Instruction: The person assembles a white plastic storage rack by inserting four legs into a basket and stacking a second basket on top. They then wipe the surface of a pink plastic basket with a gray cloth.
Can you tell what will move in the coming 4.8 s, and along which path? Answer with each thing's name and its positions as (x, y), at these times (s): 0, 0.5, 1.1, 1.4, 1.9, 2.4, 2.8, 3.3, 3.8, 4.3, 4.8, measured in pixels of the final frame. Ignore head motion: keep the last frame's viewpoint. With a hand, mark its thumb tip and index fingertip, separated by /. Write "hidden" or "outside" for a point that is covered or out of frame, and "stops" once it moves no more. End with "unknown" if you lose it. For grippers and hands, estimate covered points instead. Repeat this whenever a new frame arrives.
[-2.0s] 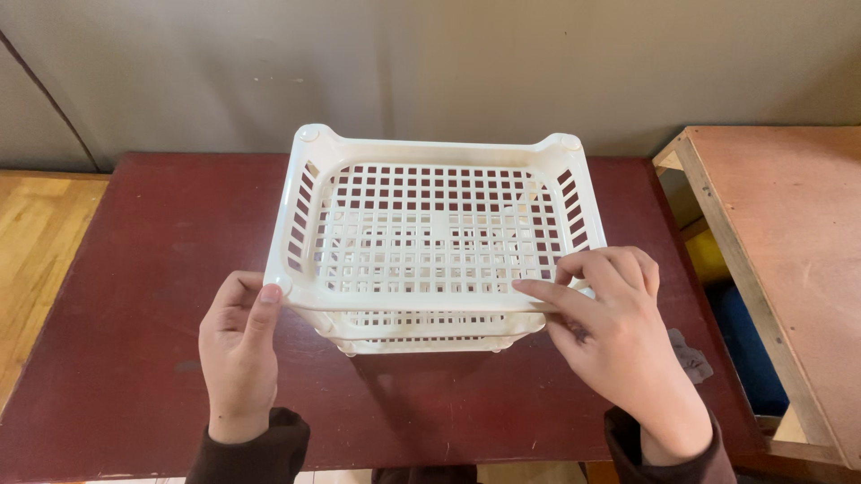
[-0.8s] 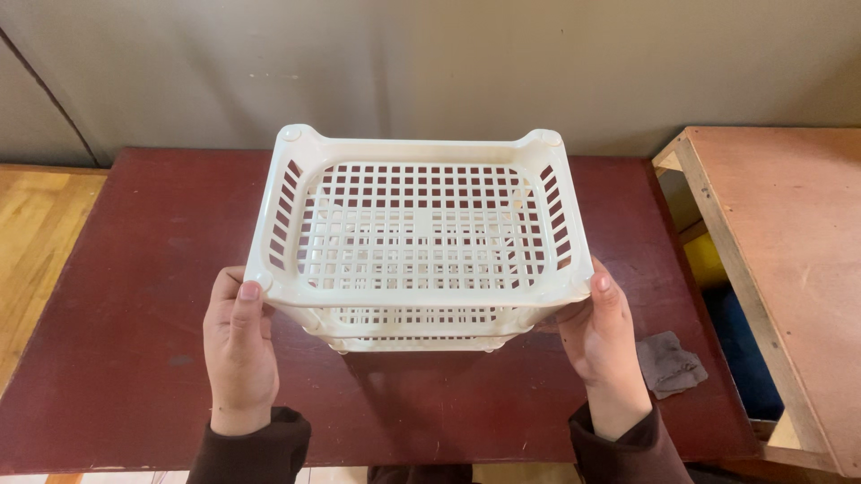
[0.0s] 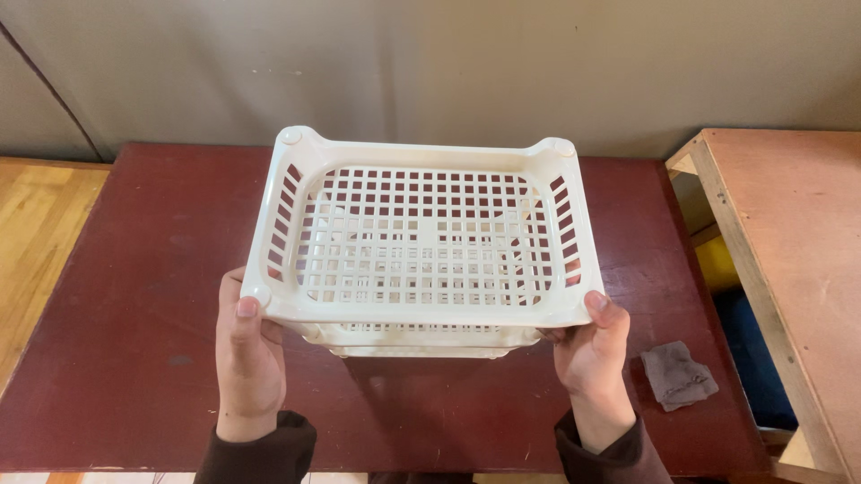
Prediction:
white plastic tiered rack: (426, 242) (422, 241) (424, 243) (427, 245) (427, 242) (424, 236) (426, 243) (430, 234) (418, 230) (454, 251) (463, 223)
left hand: (242, 296)/(272, 272) (237, 294)/(272, 272) (232, 297)/(292, 266) (259, 288)/(293, 257) (247, 290)/(295, 256) (236, 254)/(289, 230) (233, 219)/(298, 208) (303, 252)/(270, 208) (376, 302)/(313, 228) (373, 310)/(365, 216) (292, 246)/(312, 205)
right hand: (597, 292)/(549, 279) (590, 293)/(547, 275) (607, 298)/(554, 273) (604, 297)/(552, 266) (608, 296)/(554, 260) (622, 247)/(574, 224) (550, 236)/(556, 200) (570, 251)/(575, 225) (536, 298)/(541, 265) (552, 240)/(513, 233) (518, 250)/(517, 220)

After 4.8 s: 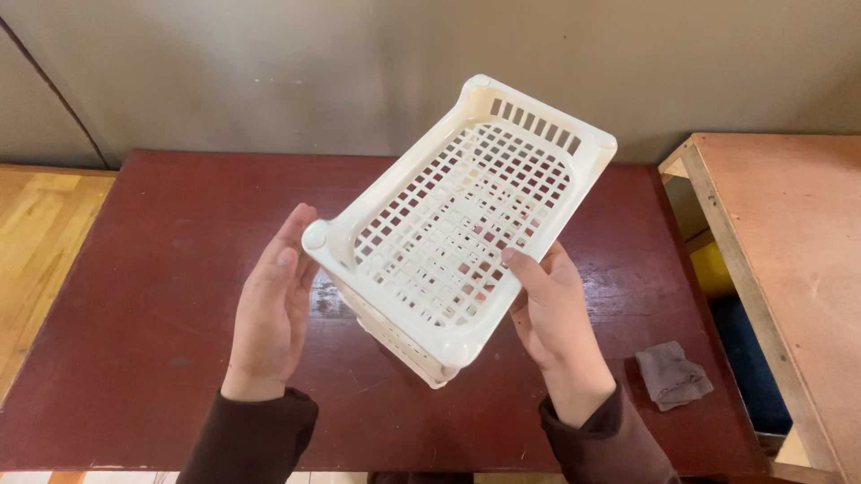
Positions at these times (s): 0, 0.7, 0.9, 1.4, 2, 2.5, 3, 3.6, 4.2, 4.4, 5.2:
white plastic tiered rack: (455, 226) (435, 231) (432, 231) (430, 225) (431, 229) (433, 231) (430, 232) (434, 231) (449, 231) (453, 233) (427, 231)
left hand: (289, 249)/(309, 211) (310, 280)/(325, 220) (295, 270)/(316, 217) (244, 239)/(315, 232) (276, 257)/(310, 218) (277, 259)/(313, 220) (274, 263)/(310, 227) (282, 265)/(309, 217) (303, 255)/(305, 206) (264, 269)/(302, 209) (305, 291)/(333, 238)
right hand: (509, 251)/(507, 223) (464, 286)/(461, 256) (499, 331)/(496, 318) (633, 276)/(561, 237) (606, 269)/(565, 255) (599, 274)/(566, 251) (601, 281)/(553, 257) (587, 300)/(640, 291) (341, 331)/(336, 283) (354, 300)/(331, 300) (338, 309)/(336, 282)

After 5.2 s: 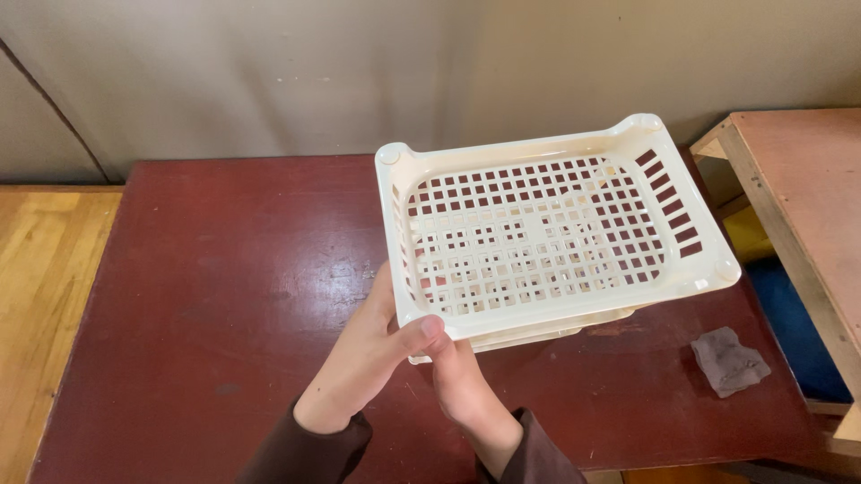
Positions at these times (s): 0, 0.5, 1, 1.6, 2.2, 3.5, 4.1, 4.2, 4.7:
white plastic tiered rack: (530, 239) (538, 238) (525, 247) (529, 238) (509, 226) (507, 228) (513, 226) (510, 231) (520, 232)
left hand: (434, 320)/(425, 252) (440, 311)/(436, 263) (329, 236)/(363, 219) (421, 285)/(455, 240) (516, 338)/(486, 260) (591, 367)/(543, 298) (560, 336)/(525, 276) (476, 271)/(490, 240) (499, 269)/(511, 242)
right hand: (438, 327)/(412, 294) (450, 336)/(418, 292) (469, 375)/(438, 380) (634, 358)/(542, 372) (678, 236)/(596, 233) (581, 358)/(524, 310) (583, 365)/(523, 321) (588, 366)/(526, 349) (689, 282)/(620, 281)

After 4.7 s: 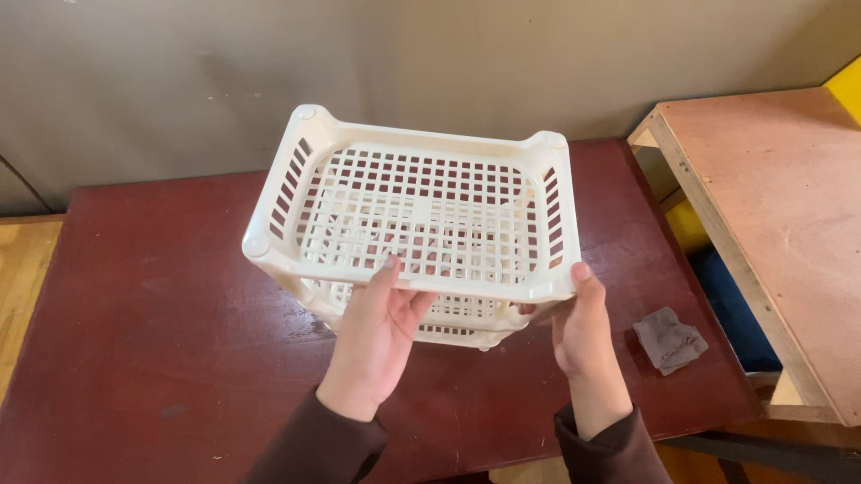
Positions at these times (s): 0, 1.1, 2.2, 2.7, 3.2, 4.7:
white plastic tiered rack: (421, 223) (443, 221) (448, 224) stops
left hand: (392, 260)/(410, 233) (306, 248)/(319, 215) (339, 285)/(352, 239) (340, 275)/(347, 228) (349, 281)/(352, 226) (342, 319)/(314, 288)
right hand: (587, 262)/(531, 266) (350, 336)/(345, 305) (342, 325)/(351, 280) (367, 318)/(354, 293) (358, 312)/(349, 283) (623, 258)/(664, 223)

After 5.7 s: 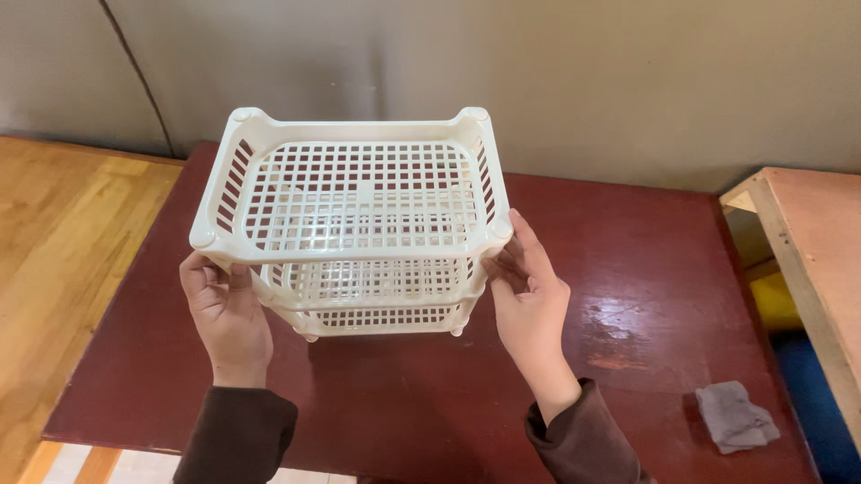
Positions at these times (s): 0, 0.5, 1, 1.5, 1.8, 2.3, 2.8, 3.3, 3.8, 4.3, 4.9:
white plastic tiered rack: (365, 215) (203, 150) (172, 125) (168, 131) (170, 125) (157, 119) (146, 120) (155, 123) (155, 123) hidden hidden
left hand: (238, 263)/(221, 247) (141, 219)/(101, 189) (168, 210)/(92, 196) (235, 226)/(240, 219) (225, 211)/(229, 207) (211, 204)/(212, 199) (204, 206)/(200, 195) (290, 251)/(240, 207) (476, 322)/(465, 263) (694, 464)/(734, 386) outside
right hand: (498, 271)/(513, 211) (336, 200)/(347, 147) (290, 173)/(299, 124) (292, 220)/(302, 179) (307, 247)/(306, 200) (320, 263)/(317, 221) (323, 276)/(324, 253) (368, 292)/(369, 270) (509, 342)/(517, 316) (760, 466)/(783, 445) outside

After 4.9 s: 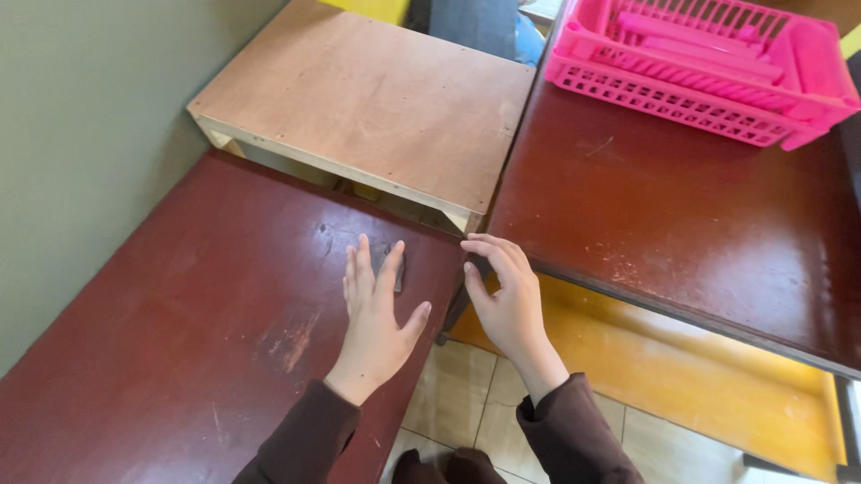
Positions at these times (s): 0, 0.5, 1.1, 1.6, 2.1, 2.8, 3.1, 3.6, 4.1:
nested pink plastic baskets with legs inside: (697, 62) (697, 62) (697, 62) (697, 62) outside (716, 7) (717, 5) (703, 30) (692, 47)
left hand: (427, 307)/(395, 242) (502, 262)/(486, 194) (549, 164)/(529, 101) (557, 85)/(539, 16) (545, 35)/(528, 13) (545, 51)/(529, 41) (544, 59)/(525, 49) (542, 74)/(520, 64) (525, 94)/(500, 52)
right hand: (468, 267)/(467, 246) (566, 225)/(569, 202) (711, 168)/(751, 134) (745, 132)/(819, 88) (807, 80)/(802, 80) (813, 111)/(820, 96) (820, 114)/(834, 95) (812, 130)/(820, 110) (811, 144)/(833, 129)

